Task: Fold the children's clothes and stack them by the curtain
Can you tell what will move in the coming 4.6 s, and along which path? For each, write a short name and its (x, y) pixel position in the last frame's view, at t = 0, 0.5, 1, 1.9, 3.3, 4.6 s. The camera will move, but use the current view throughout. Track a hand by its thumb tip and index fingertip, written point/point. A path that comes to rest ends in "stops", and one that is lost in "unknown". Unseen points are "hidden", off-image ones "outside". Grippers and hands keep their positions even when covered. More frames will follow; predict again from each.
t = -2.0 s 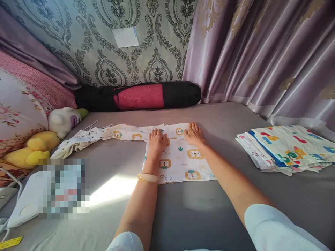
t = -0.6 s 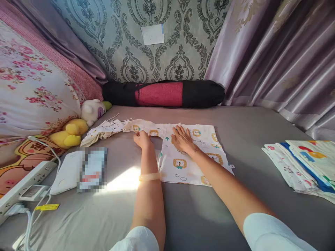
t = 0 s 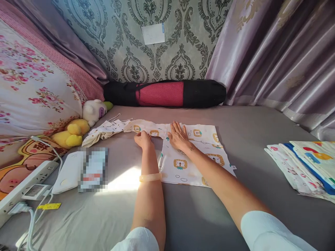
left hand: (145, 133)/(141, 132) (143, 133)/(138, 132) (140, 134)/(138, 133) (139, 129)/(136, 126) (168, 113)/(163, 106) (168, 133)/(170, 133)
right hand: (168, 132)/(171, 124) (167, 133)/(169, 127) (153, 142)/(152, 143) (161, 135)/(154, 132) (189, 118)/(182, 118) (207, 130)/(207, 125)

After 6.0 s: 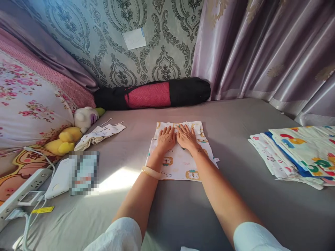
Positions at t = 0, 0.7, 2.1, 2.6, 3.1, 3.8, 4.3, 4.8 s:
left hand: (174, 134)/(174, 128) (168, 129)/(165, 124) (174, 131)/(173, 125) (172, 131)/(167, 126) (167, 129)/(162, 125) (164, 128)/(158, 124) (175, 148)/(172, 139) (172, 156)/(171, 145)
right hand: (178, 133)/(177, 127) (183, 131)/(186, 125) (177, 131)/(176, 126) (180, 131)/(182, 125) (188, 128)/(192, 123) (193, 128)/(199, 124) (182, 144)/(182, 135) (185, 154)/(184, 144)

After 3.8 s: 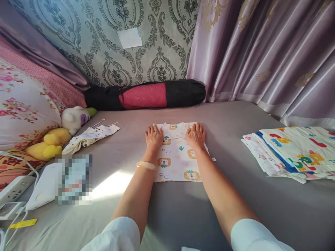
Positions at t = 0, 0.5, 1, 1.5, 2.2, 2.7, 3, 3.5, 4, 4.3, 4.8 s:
white lion-print baby shirt: (178, 151) (178, 151) (178, 151) (178, 151) (177, 152) (177, 153) (177, 154) (179, 169) (178, 164) (179, 161) (177, 153)
left hand: (161, 129)/(155, 125) (172, 149)/(169, 139) (170, 157)/(168, 145) (157, 167)/(154, 154) (145, 172)/(139, 175) (147, 172)/(141, 174) (146, 173)/(145, 167) (140, 195)/(139, 193) (135, 169)/(138, 171) (127, 157)/(146, 154) (137, 141)/(149, 143)
right hand: (190, 128)/(195, 124) (180, 145)/(179, 136) (182, 155)/(181, 145) (201, 170)/(196, 157) (216, 175)/(219, 178) (214, 174)/(219, 177) (216, 175)/(215, 171) (226, 200)/(225, 197) (237, 174)/(225, 171) (240, 162)/(215, 152) (221, 145)/(212, 146)

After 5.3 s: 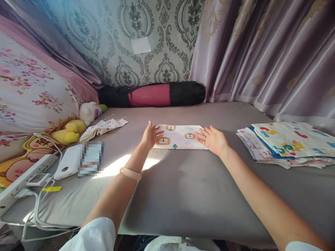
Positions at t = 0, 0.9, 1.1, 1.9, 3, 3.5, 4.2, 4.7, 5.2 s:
left hand: (150, 122)/(157, 124) (156, 124)/(155, 125) (169, 128)/(165, 123) (178, 135)/(177, 128) (162, 132)/(157, 128) (167, 133)/(161, 128) (175, 136)/(171, 129) (177, 136)/(177, 129) (176, 135)/(176, 131)
right hand: (209, 125)/(202, 125) (206, 125)/(202, 125) (197, 126)/(193, 124) (180, 136)/(180, 129) (195, 132)/(201, 129) (190, 133)/(196, 128) (185, 134)/(188, 128) (181, 135)/(181, 128) (180, 136)/(181, 130)

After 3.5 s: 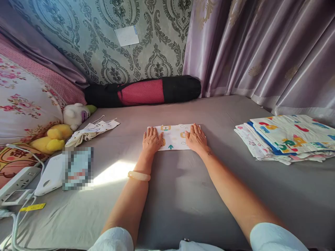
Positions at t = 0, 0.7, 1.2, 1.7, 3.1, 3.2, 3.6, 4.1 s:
left hand: (161, 133)/(155, 128) (171, 136)/(166, 128) (173, 136)/(172, 128) (171, 135)/(172, 131) (136, 129)/(138, 128) (136, 130)/(138, 128) (135, 130)/(137, 128) (134, 129)/(135, 128)
right hand: (187, 132)/(192, 126) (180, 134)/(184, 127) (177, 135)/(176, 127) (176, 136)/(176, 129) (159, 134)/(162, 126) (159, 134)/(162, 126) (154, 134)/(157, 128) (149, 134)/(152, 127)

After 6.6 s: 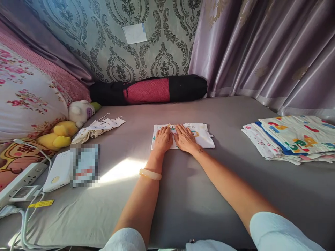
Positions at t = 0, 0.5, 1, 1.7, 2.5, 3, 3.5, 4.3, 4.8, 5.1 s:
white lion-print baby shirt: (182, 137) (182, 137) (182, 137) (182, 137) (183, 136) (182, 137) (182, 137) (182, 131) (182, 119) (186, 129)
left hand: (170, 134)/(171, 128) (174, 135)/(170, 128) (174, 135)/(170, 128) (171, 133)/(166, 128) (164, 128)/(164, 130) (162, 130)/(163, 127) (162, 129)/(164, 126) (160, 120)/(162, 118) (156, 113)/(161, 111) (156, 129)/(160, 127)
right hand: (175, 134)/(176, 127) (183, 133)/(184, 126) (188, 131)/(190, 124) (193, 130)/(198, 124) (201, 127)/(199, 128) (201, 127)/(198, 125) (201, 127)/(198, 125) (207, 118)/(204, 116) (211, 114)/(206, 112) (214, 127)/(209, 125)

